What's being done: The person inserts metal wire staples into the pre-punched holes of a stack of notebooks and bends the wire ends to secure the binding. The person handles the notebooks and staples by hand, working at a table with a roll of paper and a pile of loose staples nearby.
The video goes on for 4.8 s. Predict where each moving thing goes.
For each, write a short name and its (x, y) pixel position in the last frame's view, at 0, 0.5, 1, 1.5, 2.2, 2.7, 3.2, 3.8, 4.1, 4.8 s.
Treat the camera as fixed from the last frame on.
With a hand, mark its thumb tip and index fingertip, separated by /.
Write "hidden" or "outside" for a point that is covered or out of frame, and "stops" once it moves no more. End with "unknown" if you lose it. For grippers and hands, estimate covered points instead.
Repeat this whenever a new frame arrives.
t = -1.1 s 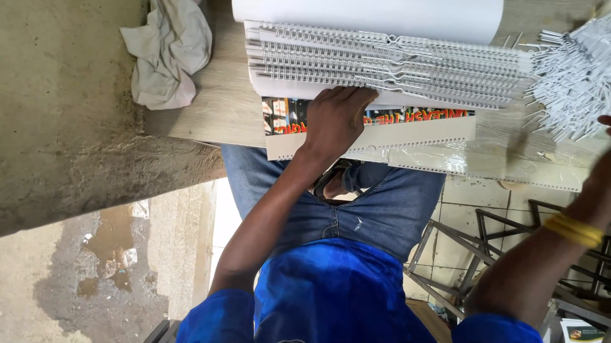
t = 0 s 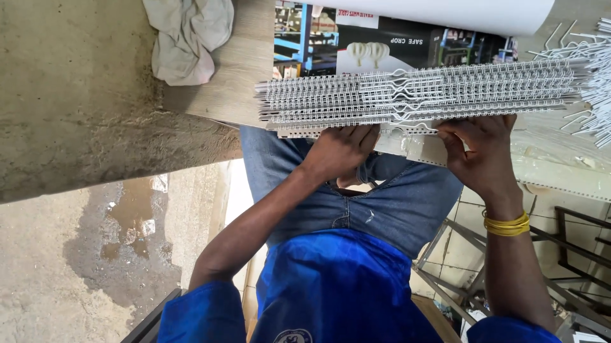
stack of wire-bound notebooks: (411, 96) (410, 102) (410, 99) (410, 98) (411, 93) (410, 97) (408, 98) (412, 86) (413, 83) (413, 80)
bent white wire staple: (407, 129) (398, 135) (397, 133) (399, 133) (408, 130) (405, 134) (389, 134) (401, 129) (407, 125) (410, 120)
left hand: (361, 140)/(375, 128) (366, 136)/(365, 139) (371, 133)/(369, 131) (367, 129)/(369, 130) (368, 124)/(369, 127) (369, 128)/(368, 130) (365, 128)/(368, 129) (388, 130)/(393, 120) (395, 129)/(401, 127) (399, 119)/(399, 124)
right hand: (445, 131)/(437, 131) (439, 141)/(434, 141) (428, 137)/(427, 138) (426, 133)/(423, 136) (430, 131)/(430, 137) (423, 134)/(423, 137) (405, 134)/(404, 139) (411, 126)/(418, 122) (408, 126)/(414, 126) (412, 118)/(413, 125)

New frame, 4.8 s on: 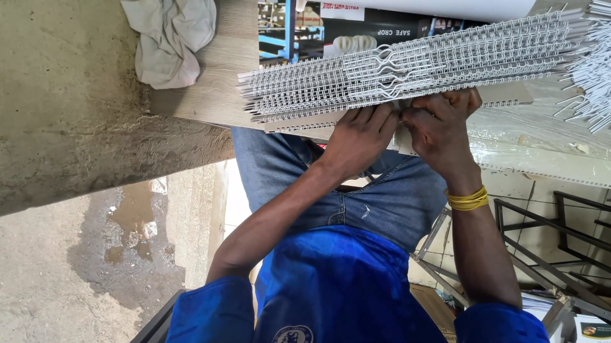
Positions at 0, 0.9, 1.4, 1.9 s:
left hand: (388, 115)/(388, 120) (397, 116)/(394, 113) (396, 121)/(395, 115) (399, 165)/(392, 158)
right hand: (402, 113)/(403, 119) (403, 113)/(417, 126) (402, 112)/(419, 127) (405, 112)/(421, 122)

